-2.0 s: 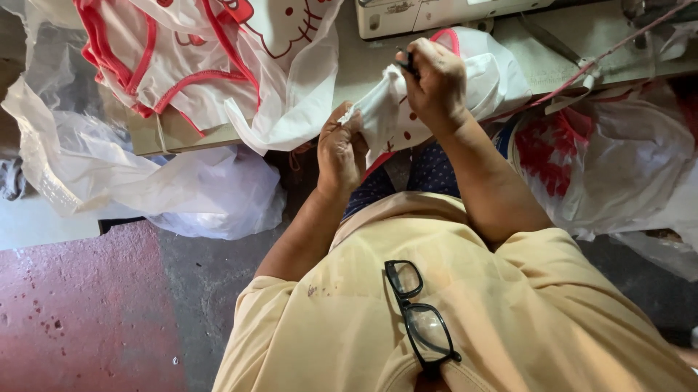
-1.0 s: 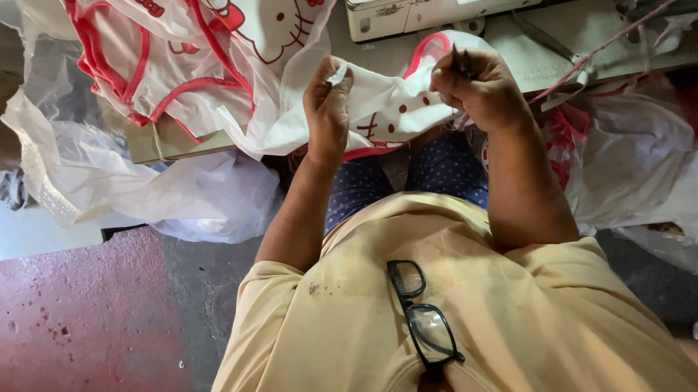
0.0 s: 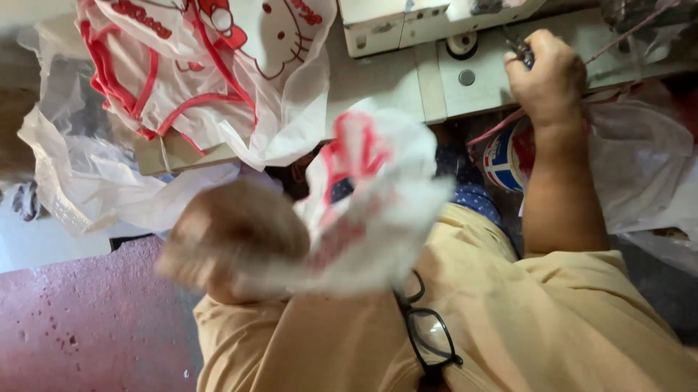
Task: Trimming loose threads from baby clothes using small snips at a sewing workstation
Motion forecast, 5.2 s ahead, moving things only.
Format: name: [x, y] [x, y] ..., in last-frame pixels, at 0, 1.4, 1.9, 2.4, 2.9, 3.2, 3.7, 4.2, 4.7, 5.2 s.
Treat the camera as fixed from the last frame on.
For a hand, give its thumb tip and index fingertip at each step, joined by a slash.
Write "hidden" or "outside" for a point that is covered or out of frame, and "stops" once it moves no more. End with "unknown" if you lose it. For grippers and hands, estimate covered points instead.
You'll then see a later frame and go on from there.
white Hello Kitty baby garment with red trim: [365, 201] [382, 180] [385, 189] [379, 191] [375, 186] [377, 183] [385, 181] [390, 190] [388, 186] [372, 173]
blue-handled thread snips: [521, 51] [526, 87] stops
left hand: [321, 169]/[319, 161] [372, 152]/[374, 159] [363, 165]/[363, 176] [377, 182]/[378, 175] [363, 188]/[366, 187] [377, 182]/[382, 182] [376, 184]/[372, 189] [383, 185]/[373, 194] [377, 184]/[374, 192] [352, 161]/[355, 167]
right hand: [509, 55]/[527, 53] [394, 174]/[396, 173] [431, 131]/[434, 143] [397, 194]/[398, 186] [403, 185]/[401, 172] [387, 185]/[390, 188] [427, 141]/[424, 140] [454, 104]/[455, 110] [431, 144]/[436, 157] [468, 126]/[477, 139]

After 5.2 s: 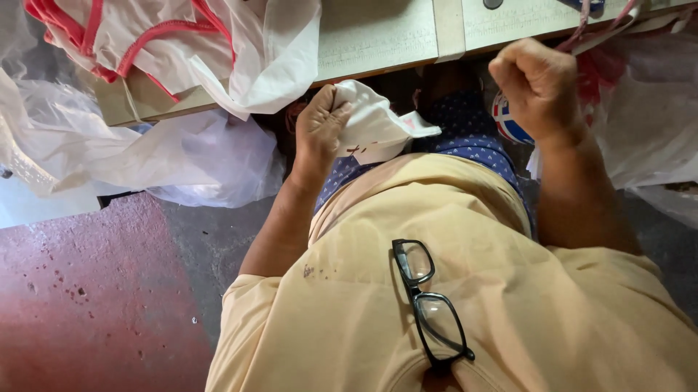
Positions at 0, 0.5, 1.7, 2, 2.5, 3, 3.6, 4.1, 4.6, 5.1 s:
left hand: [350, 107]/[352, 114] [350, 102]/[351, 115] [337, 98]/[335, 106] [327, 96]/[320, 105] [332, 96]/[336, 94] [331, 89]/[326, 99] [320, 95]/[314, 105] [351, 95]/[356, 101] [336, 96]/[338, 96] [333, 128]/[325, 113]
right hand: [490, 62]/[499, 78] [450, 79]/[449, 94] [405, 122]/[409, 123] [607, 47]/[606, 61] [404, 122]/[413, 125] [491, 70]/[489, 69] outside/[695, 11] [395, 118]/[402, 118] [425, 84]/[422, 67] [387, 110]/[392, 126]

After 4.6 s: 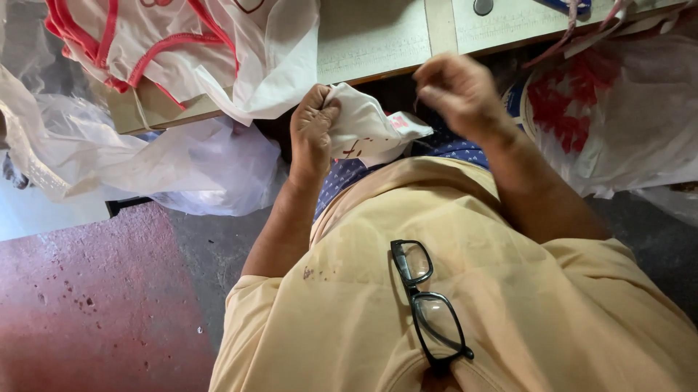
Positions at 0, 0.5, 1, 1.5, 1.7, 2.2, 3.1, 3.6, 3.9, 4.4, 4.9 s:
white Hello Kitty baby garment with red trim: [369, 126] [361, 136] [369, 151] [373, 156] [370, 154] [368, 153] [376, 150] [380, 149] [383, 147] [382, 142] [391, 139]
left hand: [335, 106]/[337, 106] [333, 136]/[326, 122] [371, 139]/[374, 135] [377, 148]/[381, 144] [376, 143]/[380, 140] [380, 153]/[384, 141] [381, 149]/[381, 147] [372, 147]/[375, 144] [369, 149]/[373, 134] [399, 154]/[425, 138] [398, 153]/[417, 115]
right hand: [421, 93]/[417, 76] [385, 118]/[390, 133] [385, 130]/[386, 122] [391, 119]/[391, 110] [386, 136]/[384, 136] [383, 135]/[386, 136] [395, 127]/[396, 129] [419, 158]/[432, 157] [434, 127]/[438, 141] [529, 42]/[520, 47] [546, 24]/[540, 16]

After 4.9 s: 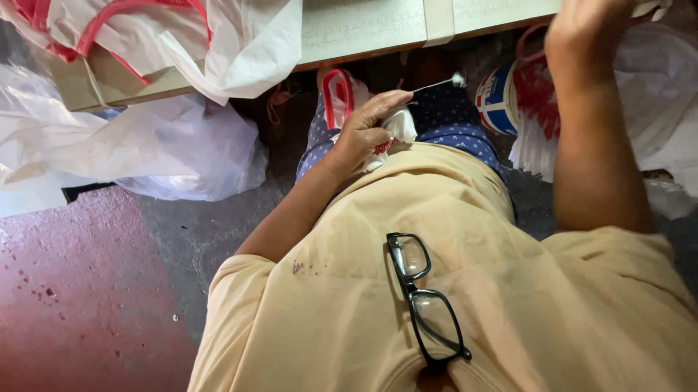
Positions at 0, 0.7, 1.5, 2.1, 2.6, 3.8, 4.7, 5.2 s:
white Hello Kitty baby garment with red trim: [382, 123] [379, 122] [379, 119] [381, 129] [383, 129] [359, 115] outside [343, 2]
blue-handled thread snips: hidden hidden hidden [418, 116] [413, 105] outside stops
left hand: [389, 138]/[409, 98] [387, 141]/[421, 108] [379, 134]/[382, 75] [379, 142]/[407, 106] [377, 141]/[404, 96] [321, 114]/[331, 105] outside outside
right hand: [551, 3]/outside [420, 128]/[411, 123] [534, 0]/[523, 6] [424, 129]/[415, 129] [417, 125]/[409, 120] [385, 125]/[371, 90] outside outside

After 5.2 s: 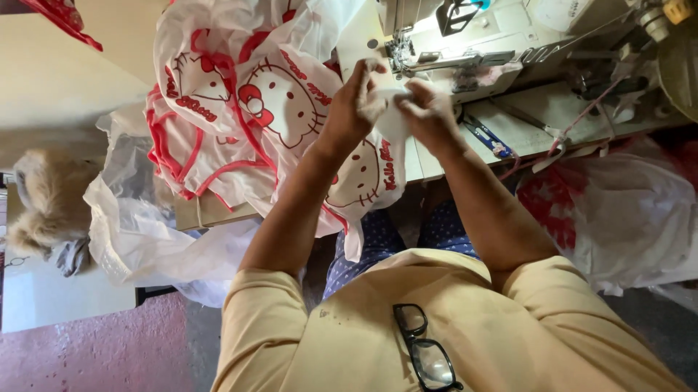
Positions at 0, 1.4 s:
right hand: [396, 100]/[397, 103] [408, 91]/[404, 87]

